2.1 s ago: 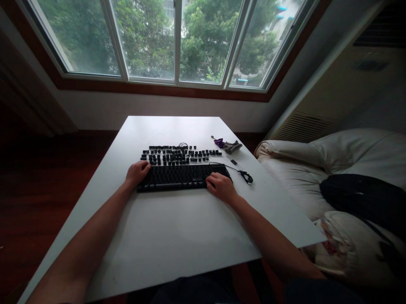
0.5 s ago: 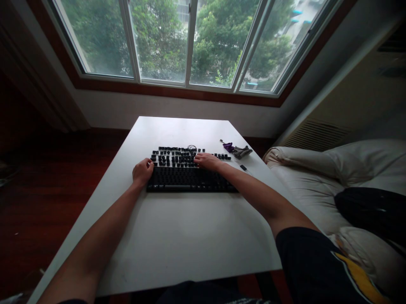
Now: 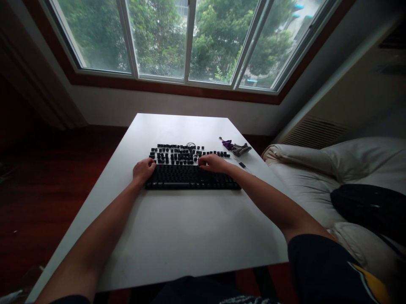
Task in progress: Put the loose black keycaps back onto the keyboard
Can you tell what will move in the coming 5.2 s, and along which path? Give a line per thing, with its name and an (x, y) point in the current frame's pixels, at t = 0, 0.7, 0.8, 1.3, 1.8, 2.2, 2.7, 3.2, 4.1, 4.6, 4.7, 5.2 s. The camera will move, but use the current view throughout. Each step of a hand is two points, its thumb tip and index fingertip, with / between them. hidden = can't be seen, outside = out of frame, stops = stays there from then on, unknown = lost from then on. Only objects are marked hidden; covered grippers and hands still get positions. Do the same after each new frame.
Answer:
small black keycap: (198, 163) (196, 174) (194, 177) (193, 177) hidden hidden hidden hidden hidden hidden hidden hidden
small black keycap: hidden hidden hidden hidden (192, 163) (192, 163) (192, 163) (192, 163) (191, 161) (189, 174) stops
right hand: (202, 168)/(201, 166) (200, 180)/(199, 179) (197, 182)/(197, 180) (197, 182)/(196, 180) (196, 181)/(194, 175) (196, 194)/(195, 175) (195, 194)/(193, 179) (198, 167)/(196, 165) (193, 163)/(192, 161) (193, 178)/(191, 177) (193, 180)/(191, 179) (193, 181)/(194, 181)

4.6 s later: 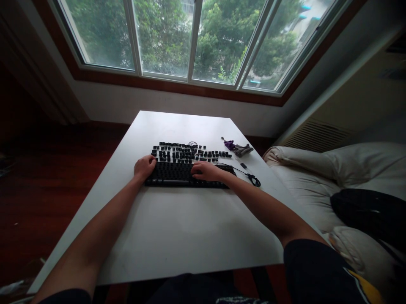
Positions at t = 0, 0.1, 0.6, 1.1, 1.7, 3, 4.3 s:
right hand: (195, 176)/(193, 175) (195, 178)/(193, 177) (195, 179)/(196, 179) (195, 178)/(195, 179) (195, 179)/(196, 178) (190, 191)/(191, 173) (196, 186)/(194, 179)

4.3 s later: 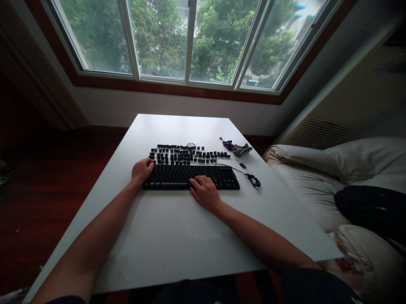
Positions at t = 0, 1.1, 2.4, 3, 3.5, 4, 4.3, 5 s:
right hand: (192, 188)/(190, 181) (193, 188)/(191, 182) (193, 189)/(191, 184) (193, 190)/(191, 183) (193, 190)/(192, 182) (193, 190)/(191, 181) (193, 187)/(192, 181) (191, 162)/(185, 162)

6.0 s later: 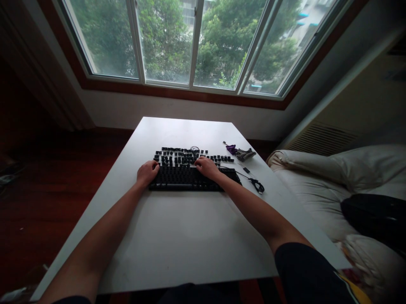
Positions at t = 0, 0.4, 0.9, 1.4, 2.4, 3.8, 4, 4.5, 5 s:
small black keycap: (195, 164) (195, 167) (193, 166) (192, 170) (192, 180) (193, 181) hidden hidden hidden
right hand: (198, 165)/(195, 165) (199, 171)/(195, 170) (198, 172)/(193, 167) (197, 176)/(192, 172) (196, 182)/(193, 181) (195, 182)/(194, 183) (196, 182)/(195, 183) (197, 184)/(197, 186) (196, 184)/(195, 187)

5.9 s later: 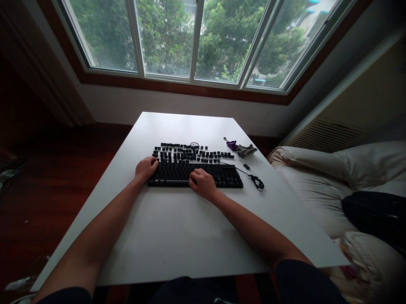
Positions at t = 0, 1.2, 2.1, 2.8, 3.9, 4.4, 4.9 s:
small black keycap: hidden hidden (185, 160) (185, 178) hidden hidden hidden
right hand: (190, 179)/(191, 181) (193, 174)/(194, 176) (188, 164)/(187, 163) (189, 183)/(188, 182) (184, 178)/(182, 162) (182, 194)/(182, 176) (186, 189)/(186, 187)

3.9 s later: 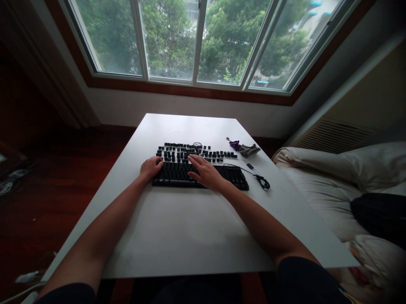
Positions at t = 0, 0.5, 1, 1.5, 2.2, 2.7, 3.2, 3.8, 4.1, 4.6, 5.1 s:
small black keycap: hidden hidden hidden (186, 161) (185, 162) (188, 163) (185, 175) (186, 176) (187, 176) hidden hidden
right hand: (189, 173)/(187, 158) (188, 190)/(187, 173) (191, 184)/(191, 183) (189, 166)/(185, 166) (186, 165)/(185, 166) (192, 167)/(188, 166) (191, 177)/(185, 177) (189, 180)/(186, 180) (188, 174)/(190, 177) (198, 164)/(185, 172) (193, 164)/(187, 176)

